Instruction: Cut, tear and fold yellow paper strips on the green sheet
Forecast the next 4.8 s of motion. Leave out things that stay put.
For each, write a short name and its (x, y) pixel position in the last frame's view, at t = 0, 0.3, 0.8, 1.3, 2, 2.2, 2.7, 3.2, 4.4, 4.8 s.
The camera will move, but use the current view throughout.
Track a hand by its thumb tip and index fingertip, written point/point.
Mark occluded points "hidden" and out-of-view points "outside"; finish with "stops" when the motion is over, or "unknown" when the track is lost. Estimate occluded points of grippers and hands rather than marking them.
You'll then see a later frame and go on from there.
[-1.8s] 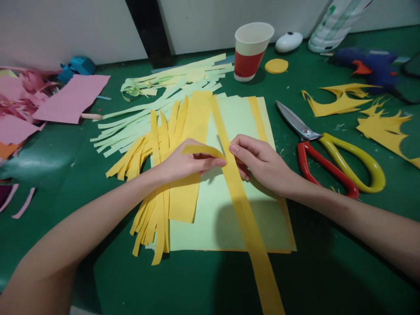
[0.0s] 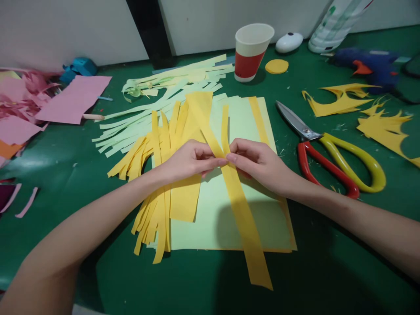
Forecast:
long yellow paper strip: (232, 179) (234, 187) (232, 185) (230, 180) (230, 181) (229, 176) (232, 182) (228, 184) (229, 178) (224, 180)
left hand: (229, 164)/(207, 177) (229, 172)/(207, 180) (229, 166)/(208, 175) (227, 166)/(209, 176) (227, 161)/(203, 176) (226, 161)/(203, 176) (225, 163)/(204, 180) (223, 163)/(205, 180) (224, 159)/(211, 175) (224, 163)/(213, 175)
right hand: (226, 154)/(237, 166) (225, 154)/(238, 167) (226, 152)/(236, 164) (226, 151)/(236, 162) (227, 152)/(236, 164) (227, 152)/(235, 164) (225, 158)/(229, 162) (225, 163)/(227, 167) (227, 154)/(232, 158) (223, 163)/(231, 171)

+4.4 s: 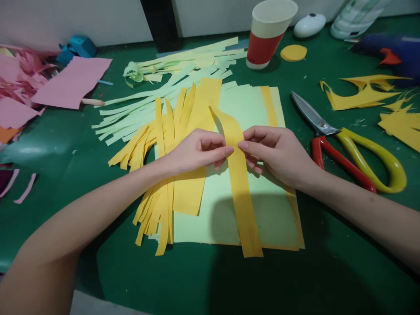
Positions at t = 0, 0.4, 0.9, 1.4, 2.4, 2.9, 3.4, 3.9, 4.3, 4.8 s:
long yellow paper strip: (238, 171) (232, 173) (231, 170) (229, 169) (230, 166) (231, 163) (235, 164) (232, 157) (229, 148) hidden
left hand: (234, 151)/(219, 167) (233, 155)/(221, 168) (234, 152)/(222, 163) (233, 153)/(220, 158) (233, 152)/(224, 159) (234, 148)/(214, 154) (234, 146)/(221, 154) (240, 153)/(222, 164) (238, 146)/(219, 159) unknown
right hand: (237, 145)/(243, 150) (233, 154)/(240, 163) (234, 152)/(237, 160) (230, 158)/(236, 164) (233, 153)/(236, 158) (233, 147)/(246, 157) (235, 146)/(241, 153) (238, 142)/(243, 143) (239, 137)/(248, 144) unknown

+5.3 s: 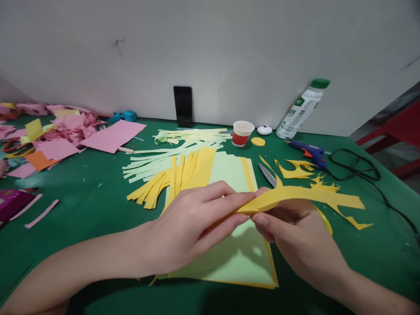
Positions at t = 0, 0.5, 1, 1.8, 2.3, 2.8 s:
long yellow paper strip: (255, 204) (245, 200) (247, 232) (244, 243) (245, 201) (250, 179)
left hand: (242, 220)/(262, 198) (220, 211)/(238, 199) (230, 239)/(240, 237) (239, 246)/(224, 268) (204, 191)/(195, 211) (238, 195)/(241, 200)
right hand: (246, 221)/(246, 212) (234, 243)/(241, 251) (255, 224)/(250, 235) (253, 234)/(252, 247) (294, 202)/(304, 220) (257, 180)/(261, 190)

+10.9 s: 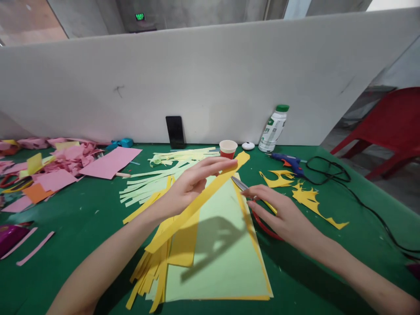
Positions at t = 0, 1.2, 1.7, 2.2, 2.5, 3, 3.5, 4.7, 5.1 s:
long yellow paper strip: (205, 194) (228, 214) (218, 221) (223, 238) (224, 239) (223, 236) (225, 241) (224, 230) (222, 229)
left hand: (220, 187)/(240, 163) (230, 217)/(230, 216) (221, 219)/(218, 223) (223, 235)/(218, 240) (222, 234)/(215, 241) (223, 236)/(218, 242) (222, 232)/(218, 240) (223, 232)/(217, 239) (224, 233)/(210, 240)
right hand: (248, 200)/(242, 199) (226, 197)/(227, 204) (217, 217)/(223, 221) (217, 224)/(228, 232) (218, 222)/(228, 231) (219, 221)/(228, 231) (219, 216)/(228, 227) (220, 220)/(227, 228) (220, 222)/(229, 231)

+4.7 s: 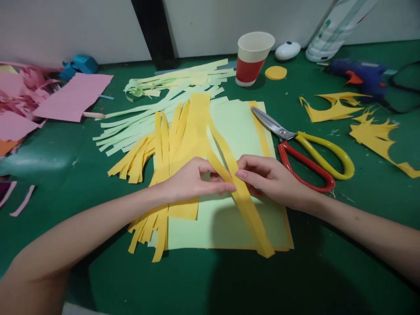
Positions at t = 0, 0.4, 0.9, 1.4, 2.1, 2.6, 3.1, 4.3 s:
long yellow paper strip: (238, 186) (235, 185) (235, 181) (236, 179) (236, 178) (227, 167) (230, 169) (234, 162)
left hand: (238, 189)/(228, 196) (238, 190)/(217, 198) (237, 185)/(222, 191) (235, 183)/(222, 193) (236, 186)/(221, 196) (240, 191)/(226, 200) (238, 189)/(222, 204) (238, 187)/(221, 204)
right hand: (233, 173)/(243, 183) (233, 175)/(247, 187) (233, 173)/(247, 185) (234, 169)/(244, 180) (234, 168)/(249, 182) (233, 171)/(247, 184) (232, 173)/(251, 186) (234, 167)/(253, 182)

